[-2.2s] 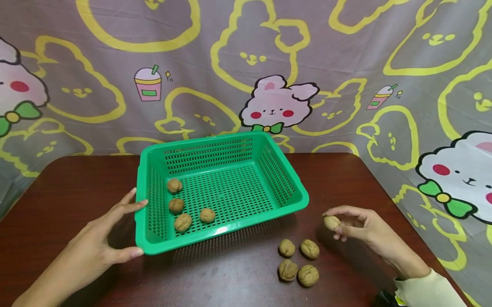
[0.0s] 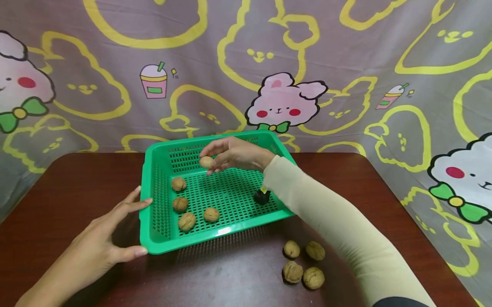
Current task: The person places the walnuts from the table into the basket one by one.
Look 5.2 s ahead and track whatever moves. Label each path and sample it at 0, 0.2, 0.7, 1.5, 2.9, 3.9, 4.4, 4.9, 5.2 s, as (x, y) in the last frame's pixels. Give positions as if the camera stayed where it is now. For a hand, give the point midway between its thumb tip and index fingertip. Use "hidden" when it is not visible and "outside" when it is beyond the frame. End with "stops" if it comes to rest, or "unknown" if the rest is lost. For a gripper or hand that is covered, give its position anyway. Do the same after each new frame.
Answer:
small pale walnut: (207, 162) (204, 177) (208, 195) (206, 198) stops
right hand: (205, 163) (202, 177) (205, 194) (203, 197) (224, 160) (310, 209) (329, 237) (325, 249) (317, 253)

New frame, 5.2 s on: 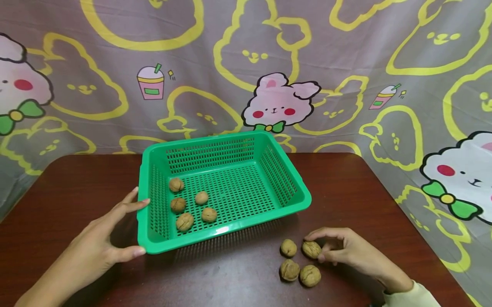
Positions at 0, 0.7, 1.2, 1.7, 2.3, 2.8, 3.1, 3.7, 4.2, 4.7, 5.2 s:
oval brown walnut: (311, 250) (311, 250) (315, 247) (310, 233) (259, 170) (221, 147) (207, 149) (197, 169) (198, 177) stops
right hand: (313, 250) (310, 252) (316, 246) (310, 230) (259, 167) (219, 143) (205, 145) (194, 167) (195, 175) stops

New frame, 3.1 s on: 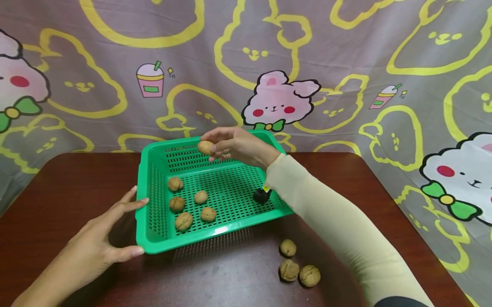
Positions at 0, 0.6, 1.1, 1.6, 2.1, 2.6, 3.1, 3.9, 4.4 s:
oval brown walnut: (207, 148) (197, 168) (198, 176) stops
right hand: (205, 144) (193, 166) (194, 175) (194, 176) (195, 176) (199, 159) (244, 160) (322, 243) (319, 267)

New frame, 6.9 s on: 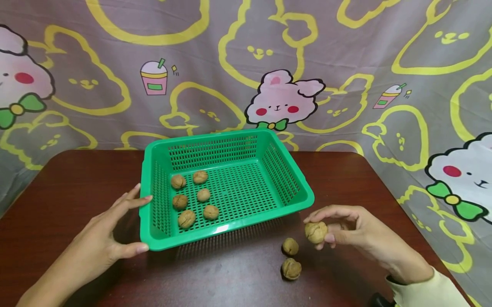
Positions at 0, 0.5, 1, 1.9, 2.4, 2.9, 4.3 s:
large round walnut: (316, 232) (282, 179) (247, 161) (232, 198) (233, 205) stops
right hand: (317, 227) (282, 176) (247, 158) (228, 195) (231, 202) (231, 198) (317, 235)

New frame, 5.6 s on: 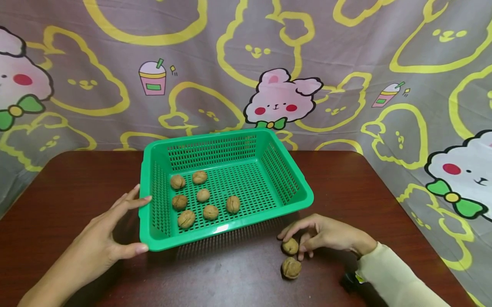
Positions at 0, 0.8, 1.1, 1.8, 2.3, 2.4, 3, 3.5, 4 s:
small round walnut: (290, 246) (291, 247) (296, 243) (290, 209) (257, 160) (252, 156) (229, 154) (224, 177) (228, 185)
right hand: (292, 244) (291, 248) (296, 243) (291, 207) (258, 159) (253, 155) (228, 151) (222, 175) (224, 184)

